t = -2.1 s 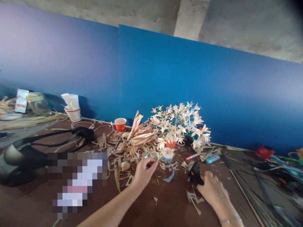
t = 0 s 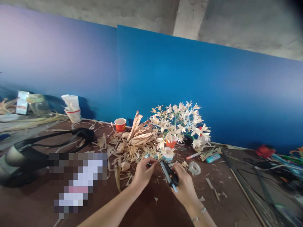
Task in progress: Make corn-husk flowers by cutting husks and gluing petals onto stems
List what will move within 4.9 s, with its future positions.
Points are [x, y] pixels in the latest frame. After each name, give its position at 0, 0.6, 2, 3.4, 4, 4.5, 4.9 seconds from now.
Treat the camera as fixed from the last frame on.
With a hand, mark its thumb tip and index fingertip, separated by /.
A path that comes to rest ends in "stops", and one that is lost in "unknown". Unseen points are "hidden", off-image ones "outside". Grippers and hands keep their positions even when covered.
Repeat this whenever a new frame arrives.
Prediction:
black hot glue gun: [170, 175] [195, 175] [194, 176] [194, 176] [194, 176] [196, 173] [173, 177]
right hand: [173, 177]/[172, 176] [199, 181]/[200, 175] [163, 162]/[163, 164] [165, 162]/[163, 164] [190, 165]/[191, 168] [199, 179]/[199, 173] [174, 180]/[173, 177]

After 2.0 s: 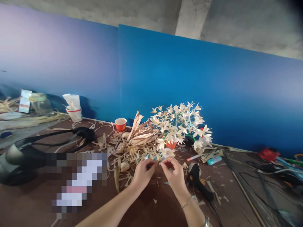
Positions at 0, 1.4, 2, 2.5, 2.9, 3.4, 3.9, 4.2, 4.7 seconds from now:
black hot glue gun: [196, 179] [196, 179] [196, 179] [197, 176] [173, 180] [167, 177] stops
right hand: [163, 163]/[163, 165] [166, 163]/[163, 165] [191, 167]/[192, 170] [200, 182]/[200, 175] [174, 182]/[173, 179] [171, 182]/[169, 177] stops

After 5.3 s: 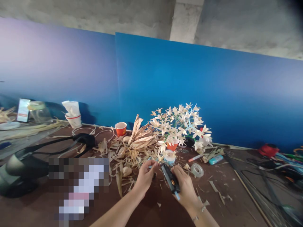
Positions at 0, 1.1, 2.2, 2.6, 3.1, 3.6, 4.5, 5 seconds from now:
black hot glue gun: [170, 179] [202, 182] stops
right hand: [175, 185]/[172, 180] [207, 188]/[207, 182] [167, 165]/[165, 167] [166, 165]/[163, 166] [166, 164]/[165, 165] [167, 164]/[165, 165] [167, 162]/[168, 170] [165, 166]/[166, 172]

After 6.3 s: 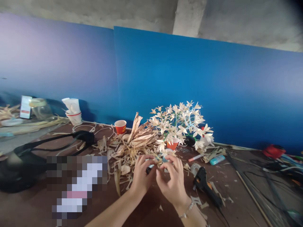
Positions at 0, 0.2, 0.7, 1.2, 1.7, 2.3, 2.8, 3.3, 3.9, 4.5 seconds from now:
right hand: [162, 171]/[162, 170] [161, 169]/[161, 170] [161, 169]/[159, 169] [166, 167]/[166, 162] [161, 165]/[161, 173] [157, 168]/[156, 173] [159, 166]/[159, 172] [162, 167]/[161, 171] stops

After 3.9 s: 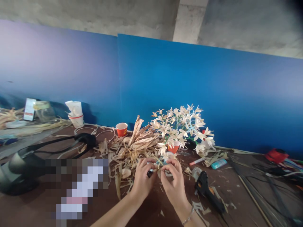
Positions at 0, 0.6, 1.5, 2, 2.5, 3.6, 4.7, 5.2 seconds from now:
left hand: [157, 169]/[158, 171] [157, 172]/[159, 174] [156, 170]/[157, 171] [157, 171]/[159, 172] [157, 171]/[158, 172] [161, 175]/[161, 177] [157, 173]/[157, 173] [157, 170]/[157, 172]

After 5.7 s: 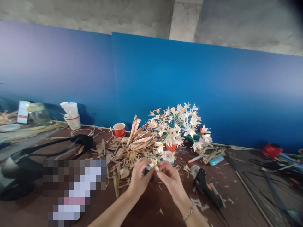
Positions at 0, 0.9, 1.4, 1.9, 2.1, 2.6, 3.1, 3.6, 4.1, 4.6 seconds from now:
right hand: [158, 171]/[159, 175] [162, 170]/[163, 174] [163, 166]/[163, 171] [162, 168]/[164, 173] [159, 171]/[161, 178] [163, 171]/[162, 174] [163, 165]/[163, 171] [161, 172]/[161, 177] stops

